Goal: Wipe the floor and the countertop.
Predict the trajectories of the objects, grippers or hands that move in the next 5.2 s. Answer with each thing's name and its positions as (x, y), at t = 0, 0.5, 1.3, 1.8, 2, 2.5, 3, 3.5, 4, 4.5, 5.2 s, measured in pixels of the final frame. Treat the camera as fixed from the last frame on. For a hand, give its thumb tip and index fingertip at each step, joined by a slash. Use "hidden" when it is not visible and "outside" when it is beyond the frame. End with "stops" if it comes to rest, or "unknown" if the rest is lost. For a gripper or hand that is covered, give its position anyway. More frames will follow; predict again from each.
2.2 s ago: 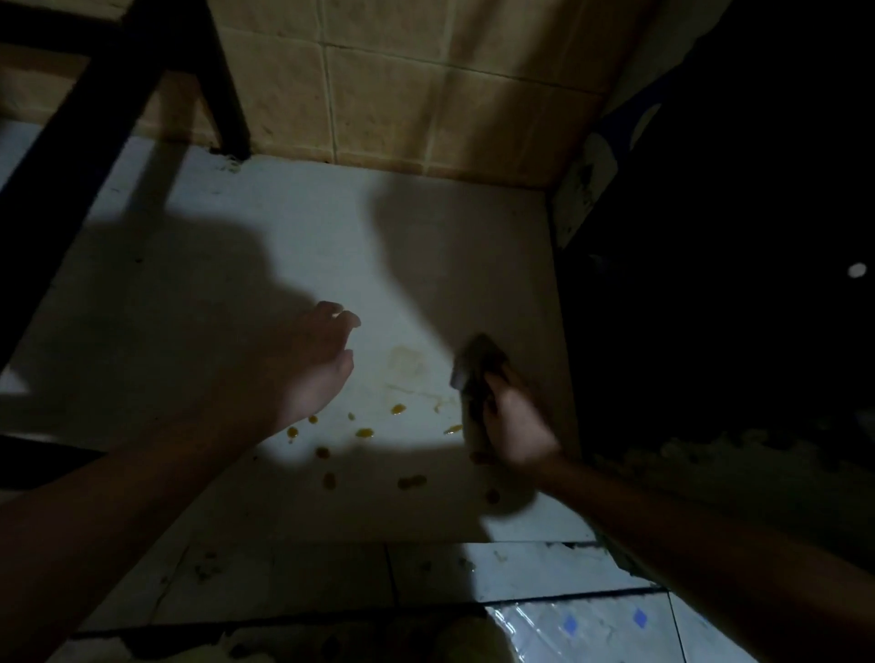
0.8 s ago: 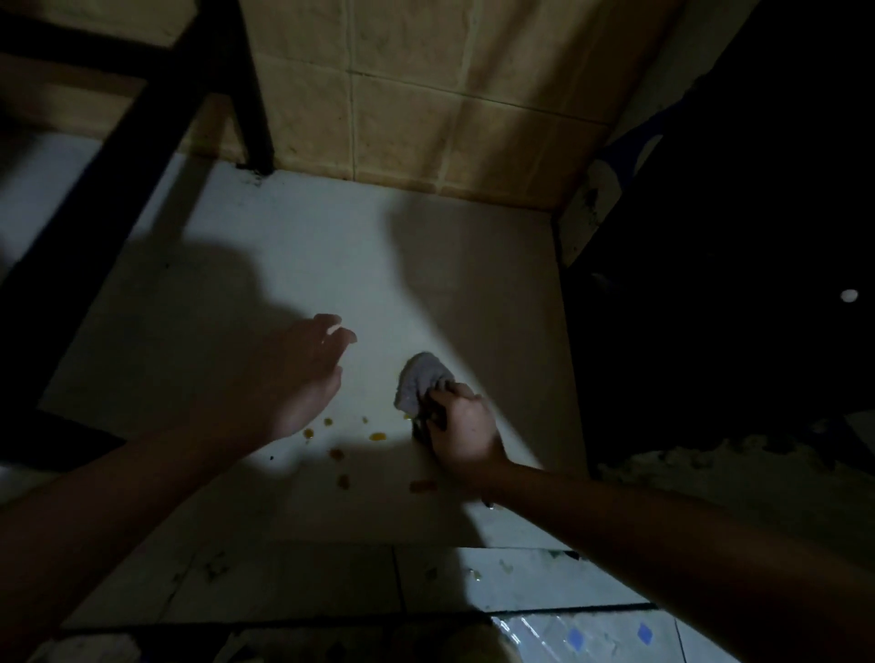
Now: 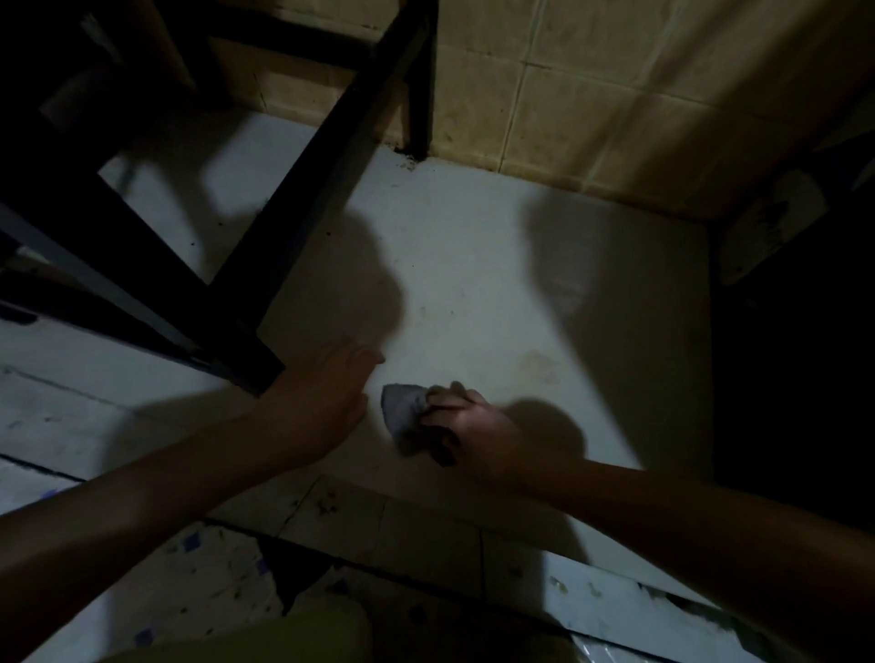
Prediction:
gray cleaning cloth: (409, 413) (538, 428) (539, 447) (455, 447) (503, 444) (619, 437) (542, 447) (442, 443) (513, 431) (610, 426) (532, 372)
left hand: (356, 397)/(367, 362) (434, 395)/(455, 362) (435, 400)/(458, 367) (420, 370)/(436, 341) (427, 369)/(439, 340) (433, 393)/(450, 365) (417, 401)/(436, 374) (392, 388)/(403, 354) (435, 397)/(447, 368) (428, 392)/(446, 365) (444, 357)/(456, 329)
right hand: (444, 431)/(421, 416) (552, 454)/(537, 442) (547, 500)/(544, 465) (499, 481)/(467, 453) unknown

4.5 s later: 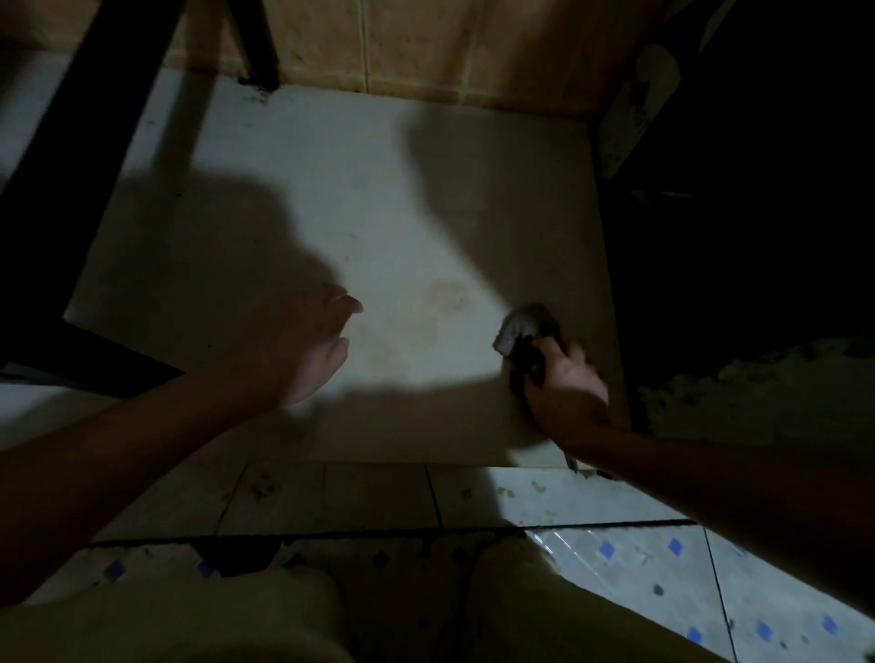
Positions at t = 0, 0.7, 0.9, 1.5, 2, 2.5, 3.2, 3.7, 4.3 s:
gray cleaning cloth: (525, 338) (442, 302) (439, 288) (385, 360) (262, 435) outside hidden hidden hidden
left hand: (334, 347)/(346, 313) (343, 306)/(351, 273) (331, 317)/(339, 287) (266, 371)/(266, 349) (58, 586)/(61, 518) outside unknown
right hand: (527, 370)/(539, 336) (452, 327)/(454, 307) (449, 320)/(450, 298) (410, 392)/(395, 369) (289, 446)/(265, 430) outside unknown

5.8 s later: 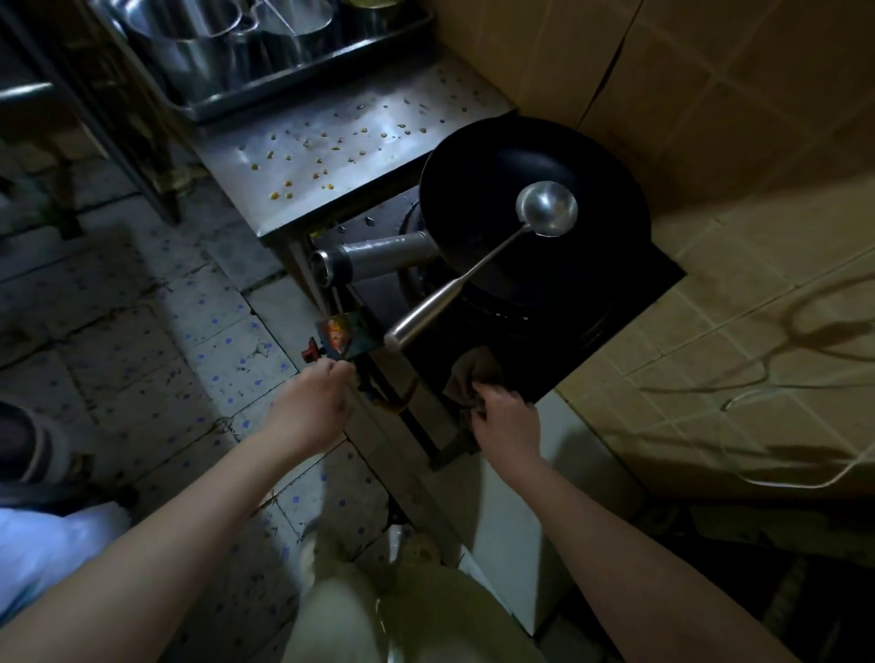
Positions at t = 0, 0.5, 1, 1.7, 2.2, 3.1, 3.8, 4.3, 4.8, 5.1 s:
gray cleaning cloth: (474, 377) (480, 362) (479, 368) (433, 337) (372, 254) (367, 234) (355, 225) (307, 177) (267, 162) (237, 133)
left hand: (348, 390)/(353, 364) (312, 335)/(319, 313) (297, 285)/(317, 263) (297, 196)/(317, 186) (274, 166)/(296, 159) (280, 146)/(299, 139) (278, 121)/(297, 117) (236, 119)/(255, 116) (176, 110)/(194, 105) (150, 102)/(168, 96)
right hand: (480, 406)/(472, 382) (464, 390)/(466, 372) (467, 396)/(477, 368) (389, 336)/(414, 334) (347, 260)/(372, 253) (347, 245)/(371, 232) (331, 237)/(358, 228) (297, 187)/(326, 178) (246, 173)/(267, 163) (221, 148)/(233, 134)

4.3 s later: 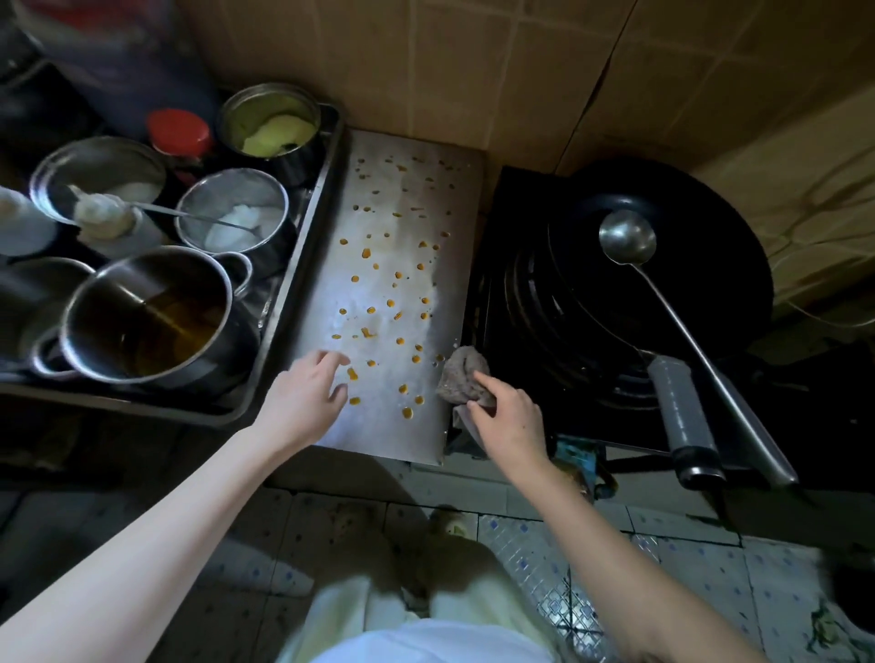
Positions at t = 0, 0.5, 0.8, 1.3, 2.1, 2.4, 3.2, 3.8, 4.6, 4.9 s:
gray cleaning cloth: (465, 379) (384, 390) (319, 386) (386, 362) (305, 340) (370, 328) (336, 283) (408, 253) (427, 226) (401, 217)
left hand: (343, 381)/(345, 359) (278, 429)/(279, 403) (241, 447)/(240, 419) (252, 436)/(251, 409) (252, 410)/(253, 384) (268, 398)/(275, 371) (302, 365)/(301, 344) (312, 335)/(310, 316) (315, 316)/(317, 302) (330, 309)/(327, 289)
right hand: (473, 398)/(479, 365) (382, 420)/(378, 390) (325, 417)/(311, 389) (395, 385)/(389, 358) (320, 371)/(299, 350) (386, 347)/(375, 330) (353, 304)/(336, 292) (420, 268)/(408, 255) (436, 236)/(428, 225) (408, 227)/(399, 216)

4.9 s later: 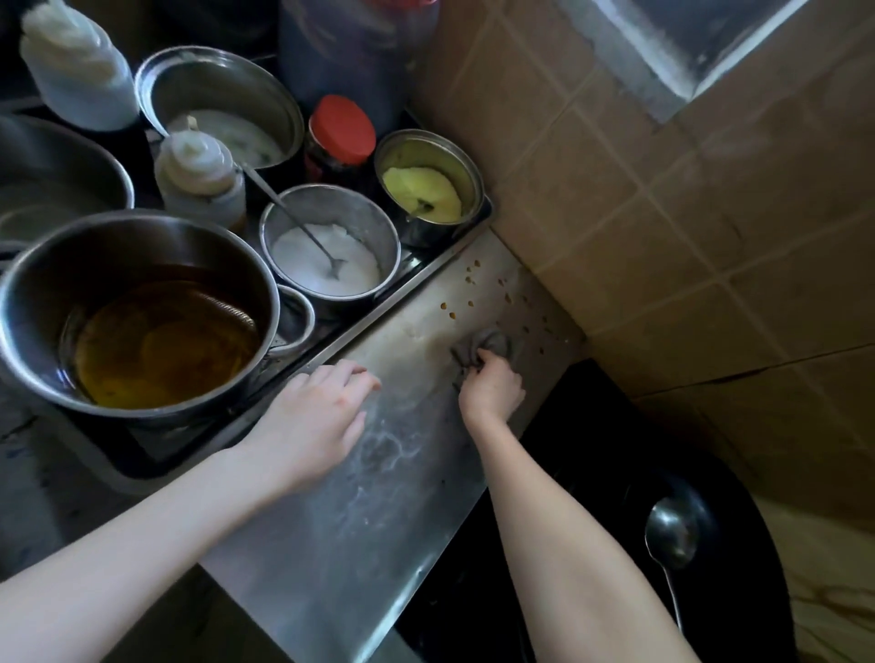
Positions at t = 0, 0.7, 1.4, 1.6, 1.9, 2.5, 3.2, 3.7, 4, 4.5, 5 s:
gray cleaning cloth: (481, 351) (513, 341) (475, 274) (511, 299) (539, 315) (452, 275) (437, 350) (537, 322) (486, 278) (411, 339) (357, 444)
left hand: (355, 427)/(368, 399) (425, 361)/(433, 333) (405, 368)/(414, 341) (413, 360)/(420, 335) (409, 372)/(417, 346) (391, 384)/(400, 358) (381, 377)/(389, 350) (376, 408)/(385, 381) (359, 407)/(367, 380) (316, 447)/(329, 414) (293, 480)/(309, 448)
right hand: (482, 367)/(479, 346) (524, 354)/(521, 335) (486, 288)/(480, 271) (520, 309)/(519, 295) (544, 328)/(542, 315) (458, 291)/(443, 269) (456, 375)/(441, 359) (544, 335)/(543, 316) (488, 296)/(483, 275) (423, 372)/(404, 350) (368, 486)/(350, 464)

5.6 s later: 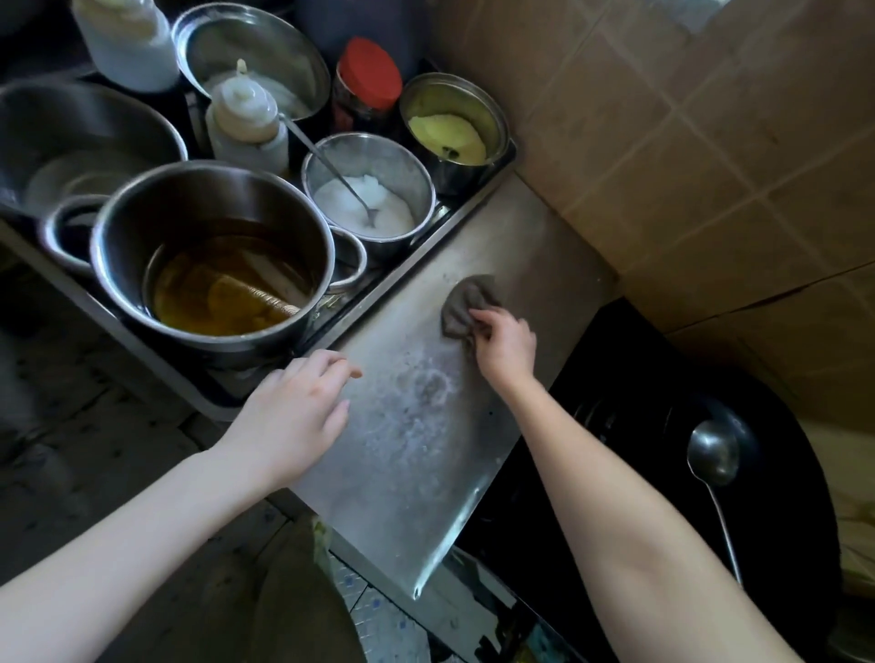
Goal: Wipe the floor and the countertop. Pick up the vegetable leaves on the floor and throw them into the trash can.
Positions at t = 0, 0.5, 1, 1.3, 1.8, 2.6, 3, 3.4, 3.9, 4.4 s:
gray cleaning cloth: (469, 306) (414, 304) (338, 406) (382, 394) (466, 392) (398, 420) (405, 444) (376, 386) stops
left hand: (347, 401)/(358, 372) (294, 446)/(309, 410) (268, 467)/(282, 427) (282, 459)/(297, 417) (279, 470)/(295, 430) (262, 522)/(289, 477) (343, 560)/(376, 523) (510, 648)/(538, 605) outside outside
right hand: (482, 325)/(472, 310) (413, 336)/(398, 316) (333, 480)/(316, 450) (394, 451)/(382, 430) (468, 445)/(468, 414) (403, 521)/(380, 475) (454, 593)/(461, 539) outside outside outside

